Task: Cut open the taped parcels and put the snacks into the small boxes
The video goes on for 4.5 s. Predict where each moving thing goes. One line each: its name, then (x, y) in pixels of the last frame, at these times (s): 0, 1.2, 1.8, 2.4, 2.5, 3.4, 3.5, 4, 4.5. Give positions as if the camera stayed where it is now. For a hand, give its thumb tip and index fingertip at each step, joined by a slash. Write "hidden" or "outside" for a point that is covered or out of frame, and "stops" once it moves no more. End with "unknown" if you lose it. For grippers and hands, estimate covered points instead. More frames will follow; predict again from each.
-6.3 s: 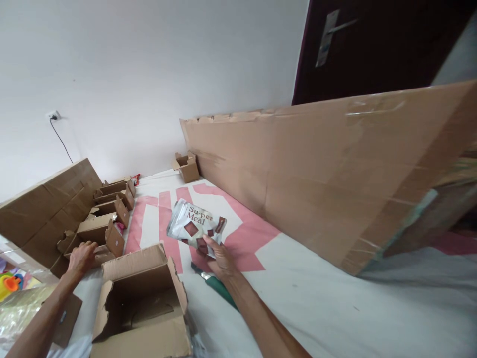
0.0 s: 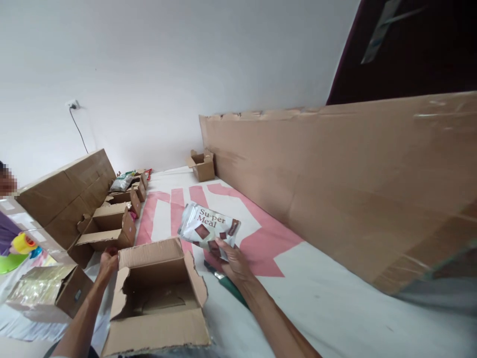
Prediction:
Super Meal snack packet: (209, 228) (203, 236) (208, 239) (209, 240) (208, 239) (208, 239) (208, 240) (214, 225) (169, 240)
left hand: (126, 247)/(117, 251) (117, 324)/(118, 300) (132, 328)/(131, 303) (132, 330)/(127, 298) (132, 329)/(125, 295) (136, 327)/(126, 285) (136, 325)/(128, 284) (126, 294)/(127, 271) (129, 294)/(129, 270)
right hand: (211, 238)/(216, 237) (207, 248)/(211, 244) (210, 251)/(214, 246) (210, 253)/(215, 249) (210, 252)/(214, 248) (210, 251)/(214, 247) (209, 251)/(214, 248) (215, 239)/(221, 233) (171, 257)/(181, 246)

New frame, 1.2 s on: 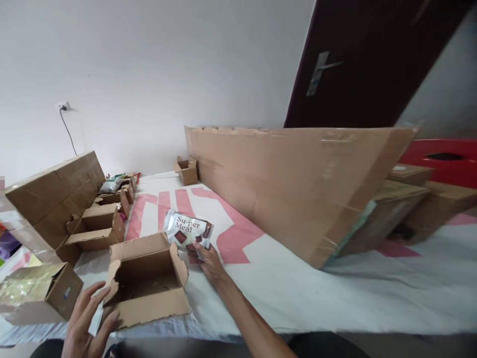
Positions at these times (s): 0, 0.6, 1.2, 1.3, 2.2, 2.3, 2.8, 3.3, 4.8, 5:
Super Meal snack packet: (188, 232) (192, 235) (192, 236) (192, 235) (192, 235) (191, 235) (196, 220) (159, 232) (134, 251) (130, 254)
open cardboard box with notched flaps: (147, 281) (151, 286) (151, 286) (151, 284) (150, 285) (150, 284) (148, 285) (149, 290) (129, 303) (129, 303)
left hand: (111, 311)/(111, 291) (124, 315)/(123, 293) (124, 318)/(119, 290) (124, 317)/(117, 287) (128, 314)/(118, 278) (128, 313)/(120, 278) (118, 286)/(119, 266) (121, 286)/(121, 265) (121, 266)/(124, 263) (118, 272)/(121, 265)
right hand: (191, 241)/(194, 239) (193, 244)/(197, 241) (193, 245)/(198, 243) (193, 245)/(197, 243) (193, 244)/(197, 242) (193, 244)/(197, 243) (197, 231)/(202, 228) (161, 244)/(169, 237) (144, 256)/(147, 251) (142, 261)/(143, 249)

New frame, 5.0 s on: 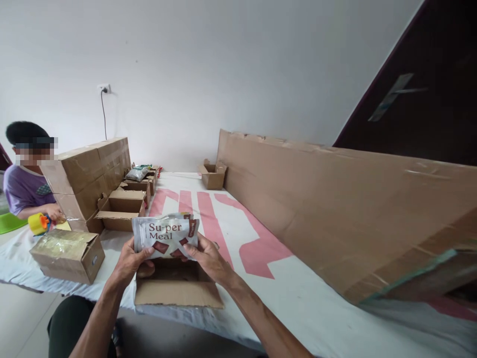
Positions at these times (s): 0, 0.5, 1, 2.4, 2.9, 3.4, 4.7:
Super Meal snack packet: (165, 236) (157, 235) (150, 234) (168, 239) (170, 241) (172, 244) (176, 241)
left hand: (156, 248)/(152, 244) (152, 246)/(149, 246) (145, 246)/(142, 245) (160, 246)/(154, 242) (159, 246)/(155, 243) (158, 245)/(155, 245) (155, 241)/(154, 249)
right hand: (182, 244)/(177, 235) (177, 248)/(174, 249) (178, 248)/(174, 243) (176, 245)/(173, 246) (175, 247)/(176, 252) (177, 247)/(177, 253) (186, 240)/(180, 242)

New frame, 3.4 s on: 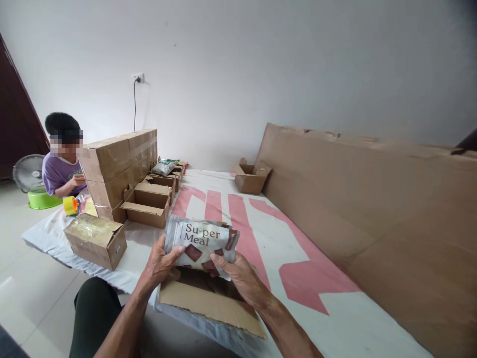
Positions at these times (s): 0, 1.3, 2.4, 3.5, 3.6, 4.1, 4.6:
Super Meal snack packet: (201, 246) (207, 244) (212, 248) (167, 196) (144, 182) (153, 225) (150, 219)
open cardboard box with notched flaps: (207, 292) (207, 292) (207, 292) (207, 292) (207, 292) (207, 292) (214, 275)
left hand: (185, 244)/(181, 243) (183, 240)/(179, 247) (166, 207)/(165, 200) (157, 208)/(150, 200) (143, 204)/(135, 197) (144, 231)/(142, 229) (146, 226)/(132, 216)
right hand: (209, 252)/(206, 255) (221, 245)/(210, 245) (221, 251)/(216, 251) (206, 238)/(202, 216) (208, 234)/(204, 216) (230, 265)/(229, 242) (231, 265)/(231, 245)

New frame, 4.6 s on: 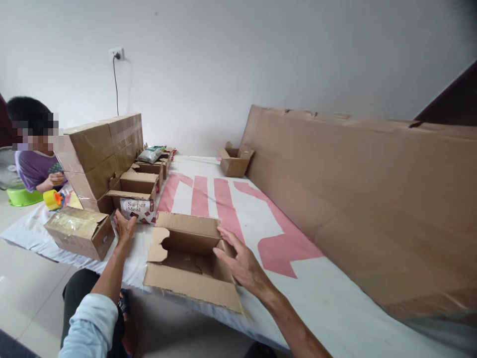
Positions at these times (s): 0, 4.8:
Super Meal snack packet: (137, 210) (130, 202)
open cardboard box with notched flaps: (192, 259) (185, 250)
left hand: (134, 217)/(119, 208) (150, 238)/(149, 241)
right hand: (213, 246)/(213, 228) (211, 259)/(205, 262)

